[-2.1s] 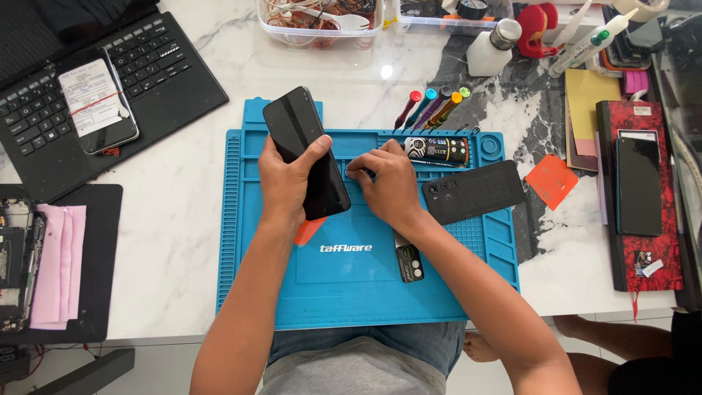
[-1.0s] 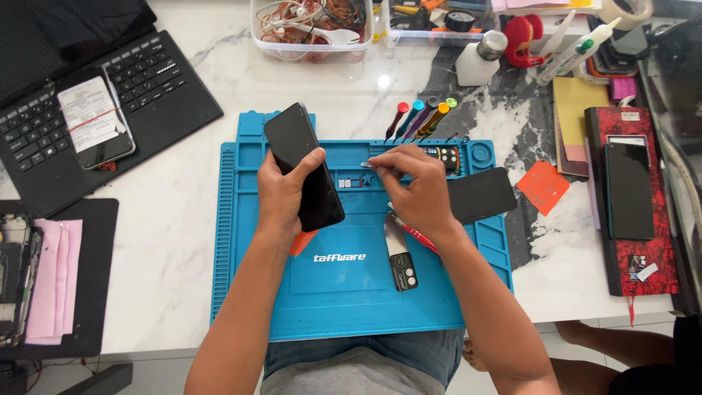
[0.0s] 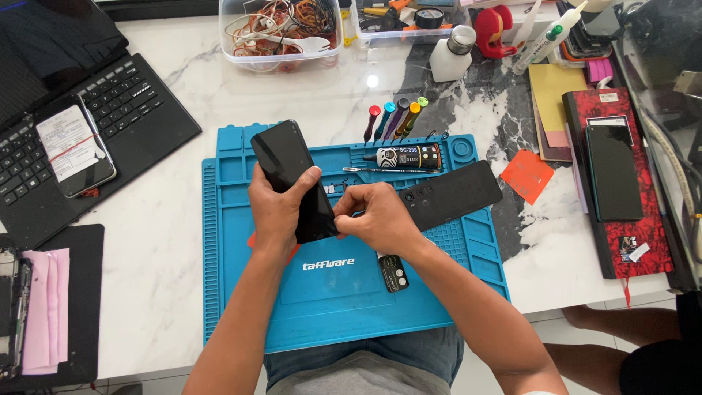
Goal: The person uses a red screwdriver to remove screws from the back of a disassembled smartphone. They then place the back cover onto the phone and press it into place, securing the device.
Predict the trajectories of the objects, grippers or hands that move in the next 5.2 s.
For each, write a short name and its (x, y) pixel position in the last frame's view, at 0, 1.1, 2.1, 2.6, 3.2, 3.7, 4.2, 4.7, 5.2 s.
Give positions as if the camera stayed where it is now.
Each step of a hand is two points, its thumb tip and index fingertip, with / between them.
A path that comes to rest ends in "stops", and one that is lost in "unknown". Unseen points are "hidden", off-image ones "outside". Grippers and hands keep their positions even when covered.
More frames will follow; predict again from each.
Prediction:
black smartphone without back cover: (294, 182) (303, 186) stops
left hand: (321, 166)/(293, 159) (332, 173)/(303, 163) (335, 178)/(306, 164) (336, 180)/(307, 165) (338, 179)/(314, 167) (338, 182)/(313, 171) (338, 182)/(313, 170) (336, 180)/(309, 170) (335, 178)/(308, 168)
right hand: (338, 220)/(334, 218) (344, 223)/(326, 213) (340, 227)/(318, 221) (339, 225)/(327, 222) stops

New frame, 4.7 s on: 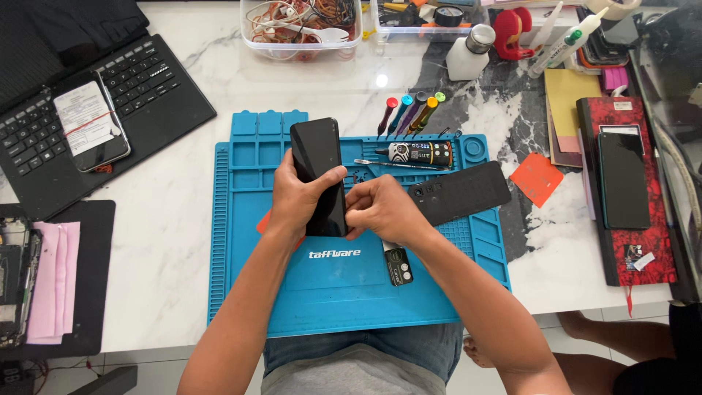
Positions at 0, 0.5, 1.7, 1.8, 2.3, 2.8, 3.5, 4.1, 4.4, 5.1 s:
black smartphone without back cover: (320, 178) (318, 177) (347, 199) (346, 201) (339, 202) (326, 208) (314, 211) (313, 217) (321, 231) (332, 224)
small thin black pry pick: hidden hidden hidden hidden (378, 176) (372, 187) (361, 188) (361, 196) (365, 196) (374, 196)
left hand: (348, 169)/(321, 158) (348, 167)/(320, 156) (378, 212)/(352, 173) (379, 215)/(352, 174) (361, 220)/(339, 179) (349, 232)/(332, 187) (330, 239)/(322, 189) (330, 247)/(326, 195) (329, 262)/(338, 204) (335, 255)/(349, 187)
right hand: (352, 220)/(340, 212) (347, 215)/(338, 211) (384, 176)/(375, 150) (384, 177)/(376, 149) (384, 172)/(374, 152) (378, 184)/(363, 165) (368, 192)/(353, 170) (369, 200)/(354, 183) (374, 200)/(352, 176) (379, 194)/(368, 180)

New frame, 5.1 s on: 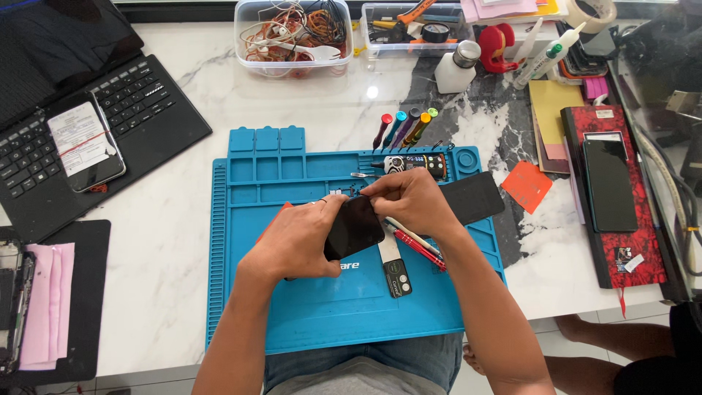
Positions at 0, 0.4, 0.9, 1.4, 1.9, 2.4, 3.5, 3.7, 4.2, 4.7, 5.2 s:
black smartphone without back cover: (329, 236) (328, 237) (328, 240) (327, 241) (327, 245) (332, 231) (328, 224) (331, 200) (300, 184) (312, 197) (347, 217)
left hand: (332, 267)/(344, 198) (330, 268)/(345, 200) (328, 271)/(348, 207) (328, 273)/(347, 207) (325, 276)/(351, 212) (329, 261)/(348, 199) (319, 252)/(350, 191) (338, 211)/(317, 155) (307, 170)/(284, 164) (345, 187)/(308, 172) (380, 227)/(341, 184)
right hand: (375, 204)/(363, 191) (373, 205)/(362, 195) (374, 208)/(362, 198) (374, 210)/(365, 201) (375, 213)/(364, 209) (384, 201)/(371, 197) (381, 204)/(367, 198) (388, 195)/(376, 184) (363, 212)/(351, 196) (358, 227)/(349, 212) (380, 199)/(381, 177)

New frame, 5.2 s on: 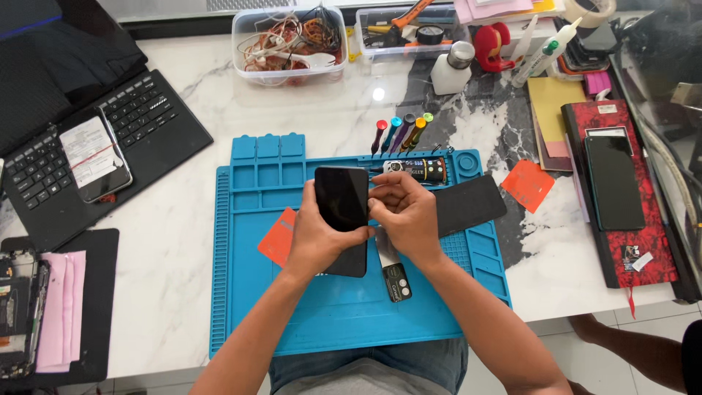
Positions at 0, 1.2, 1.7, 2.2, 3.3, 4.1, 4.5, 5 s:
black smartphone without back cover: (342, 221) (339, 232) (328, 236) (317, 241) (333, 243) (320, 245) (319, 250) (323, 253)
small thin black pry pick: hidden hidden (368, 203) hidden (370, 220) (368, 231) (367, 239) (371, 244)
left hand: (375, 230)/(336, 189) (358, 251)/(337, 200) (345, 258)/(333, 207) (331, 264)/(330, 211) (336, 278)/(352, 211) (313, 278)/(350, 216) (307, 283)/(351, 226) (322, 285)/(359, 235)
right hand: (375, 203)/(376, 180) (380, 199)/(374, 184) (376, 207)/(366, 192) (366, 216)/(352, 200) (375, 205)/(367, 210) (371, 222)/(364, 216) (372, 229)/(363, 224) (379, 231)/(359, 230)

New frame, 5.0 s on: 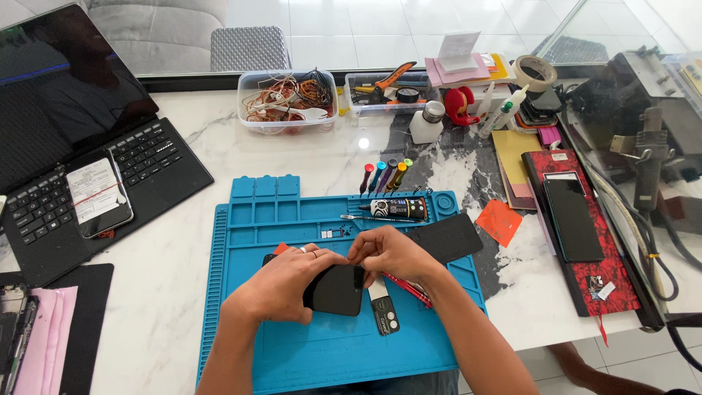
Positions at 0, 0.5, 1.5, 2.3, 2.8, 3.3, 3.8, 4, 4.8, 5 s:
black smartphone without back cover: (314, 285) (322, 241) (307, 227) (316, 230) (319, 233) (330, 241) (329, 241) (332, 235) (347, 226) (342, 235)
left hand: (312, 317)/(347, 267) (309, 272)/(305, 204) (346, 238)/(277, 205) (346, 242)/(281, 207) (346, 251)/(288, 203) (343, 263)/(318, 212) (348, 261)/(320, 214) (344, 262)/(321, 208) (321, 255)/(298, 184) (342, 249)/(302, 185)
right hand: (366, 264)/(348, 263) (373, 248)/(365, 240) (347, 263)/(345, 257) (351, 261)/(352, 248) (350, 258)/(351, 253) (354, 230)/(355, 220) (352, 239)/(353, 233) (366, 240)/(352, 237) (357, 245)/(346, 234) (339, 254)/(337, 233)

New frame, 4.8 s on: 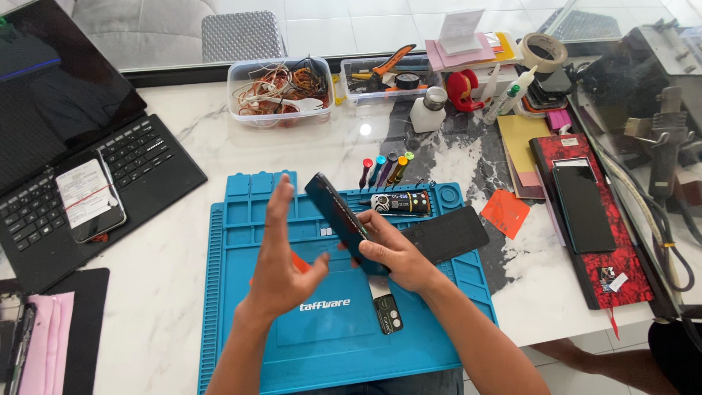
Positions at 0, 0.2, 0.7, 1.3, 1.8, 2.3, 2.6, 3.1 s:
black smartphone without back cover: (347, 224) (341, 234) (333, 234) (333, 233) (330, 235) (331, 236) stops
left hand: (321, 255)/(292, 183) (342, 249)/(299, 182) (337, 256)/(303, 180) (336, 254)/(299, 180) (335, 250)/(299, 185) (331, 242)/(300, 187) (328, 236)/(300, 188) (319, 225)/(303, 176)
right hand: (357, 243)/(346, 231) (338, 254)/(336, 231) (328, 268)/(336, 234) (330, 263)/(342, 232) (332, 258)/(336, 232) (334, 256)/(332, 225) (334, 256)/(336, 229) (327, 270)/(341, 226)

